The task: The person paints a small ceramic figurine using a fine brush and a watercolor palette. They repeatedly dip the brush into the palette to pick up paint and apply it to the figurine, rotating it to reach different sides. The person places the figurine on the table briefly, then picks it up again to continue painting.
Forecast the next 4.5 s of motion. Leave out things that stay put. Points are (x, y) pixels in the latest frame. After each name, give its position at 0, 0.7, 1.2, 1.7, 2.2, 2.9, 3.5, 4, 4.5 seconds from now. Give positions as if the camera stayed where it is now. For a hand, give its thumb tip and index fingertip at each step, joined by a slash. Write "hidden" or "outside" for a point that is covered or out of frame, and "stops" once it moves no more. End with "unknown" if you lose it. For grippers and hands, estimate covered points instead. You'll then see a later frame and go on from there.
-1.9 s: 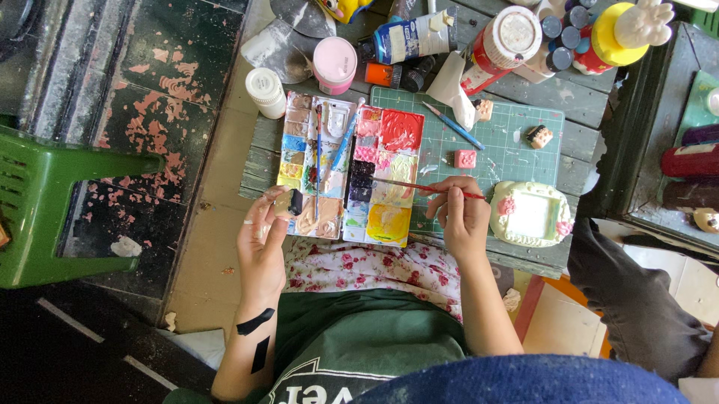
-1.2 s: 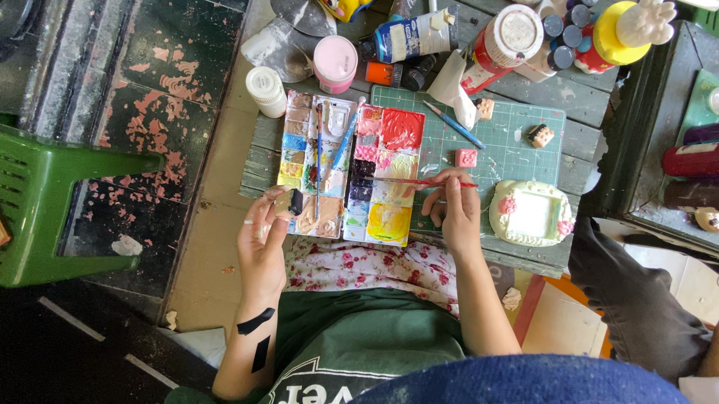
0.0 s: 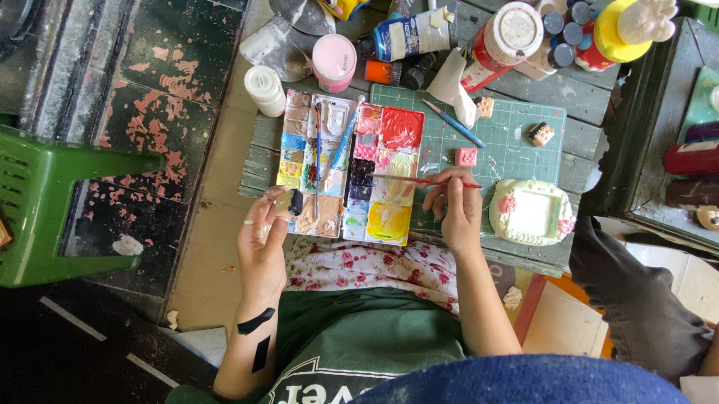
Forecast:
small beige and black square figurine: (289, 203) (291, 201) (292, 202) (309, 202) (313, 201) (321, 199) (319, 198) (341, 193) (381, 236)
red-handled fine paintbrush: (422, 181) (417, 192) (417, 186) (422, 189) (418, 195) (426, 189) (423, 190) (455, 192) (475, 251)
left hand: (284, 218)/(278, 193) (285, 217)/(279, 192) (288, 217)/(280, 192) (310, 215)/(294, 194) (314, 213)/(298, 192) (322, 213)/(304, 189) (316, 209)/(302, 187) (331, 205)/(339, 184) (372, 247)/(378, 219)
right hand: (455, 179)/(438, 181) (442, 188)/(427, 189) (442, 187)/(429, 188) (444, 186)/(430, 188) (438, 190)/(424, 191) (448, 187)/(433, 188) (452, 191)/(439, 192) (479, 206)/(471, 200) (476, 244)/(471, 245)

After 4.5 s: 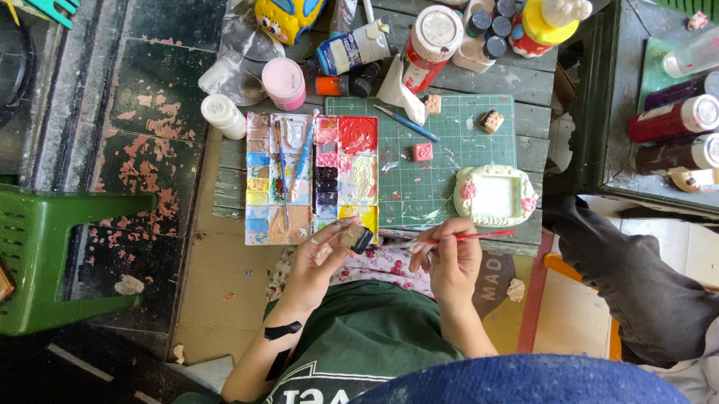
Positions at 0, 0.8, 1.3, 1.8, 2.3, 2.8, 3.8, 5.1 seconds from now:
small beige and black square figurine: (357, 238) (366, 251) (364, 250) (363, 248) (362, 249) (362, 249) (360, 253) (353, 248)
red-handled fine paintbrush: (447, 240) (483, 262) (470, 275) (473, 274) (469, 274) (467, 274) (465, 258) (451, 302)
left hand: (348, 250)/(353, 223) (361, 264)/(358, 234) (360, 262)/(353, 236) (358, 261)/(350, 233) (359, 261)/(350, 234) (359, 260)/(349, 233) (363, 267)/(346, 242) (355, 260)/(338, 241)
right hand: (447, 233)/(443, 235) (485, 259)/(475, 252) (474, 277)/(466, 262) (479, 272)/(468, 263) (477, 274)/(467, 266) (474, 276)/(465, 266) (478, 255)/(466, 251) (454, 301)/(441, 296)

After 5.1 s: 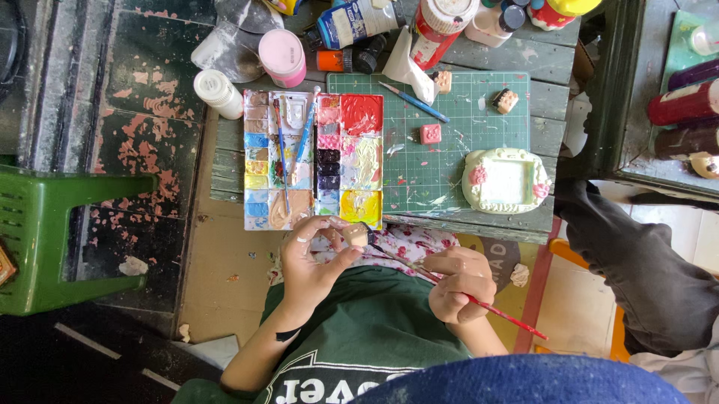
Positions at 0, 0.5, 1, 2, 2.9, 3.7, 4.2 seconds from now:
small beige and black square figurine: (356, 235) (356, 234) (356, 234) (354, 233) (361, 234) (362, 234) (377, 245)
red-handled fine paintbrush: (456, 292) (457, 289) (456, 286) (455, 285) (457, 234) (462, 227) (472, 232)
left hand: (358, 247)/(340, 226) (359, 246)/(340, 225) (359, 246)/(341, 224) (357, 244)/(338, 223) (356, 247)/(349, 217) (356, 246)/(349, 221) (369, 259)/(373, 252)
right hand: (460, 291)/(446, 285) (460, 289)/(446, 283) (458, 288)/(443, 278) (457, 288)/(442, 277) (479, 226)/(462, 227) (469, 222)/(470, 222) (470, 223)/(476, 224)

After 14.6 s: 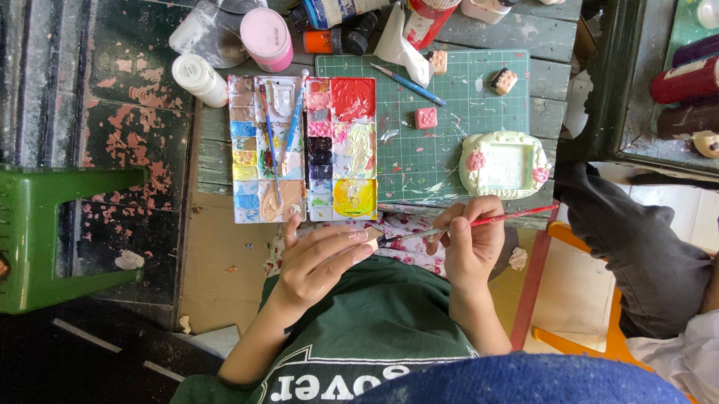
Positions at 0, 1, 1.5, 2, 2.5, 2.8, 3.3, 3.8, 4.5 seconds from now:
small beige and black square figurine: (374, 237) (370, 237) (363, 240) (363, 242) (364, 243) (364, 243) (251, 205) (258, 206) (266, 208)
red-handled fine paintbrush: (470, 224) (475, 218) (480, 220) (472, 260) (469, 261) (471, 259) (411, 178) (395, 166) (391, 171)
left hand: (367, 250)/(370, 248) (360, 246)/(363, 245) (359, 249)/(352, 229) (354, 247)/(354, 228) (356, 249)/(356, 226) (357, 249)/(355, 227) (252, 211)/(232, 193) (257, 215)/(238, 196) (265, 214)/(246, 197)
right hand: (460, 217)/(468, 216) (468, 211)/(476, 210) (480, 217)/(468, 210) (445, 251)/(447, 244) (440, 249)/(440, 245) (442, 244)/(443, 240) (394, 176)/(388, 174) (371, 168)/(378, 167) (369, 174)/(375, 170)

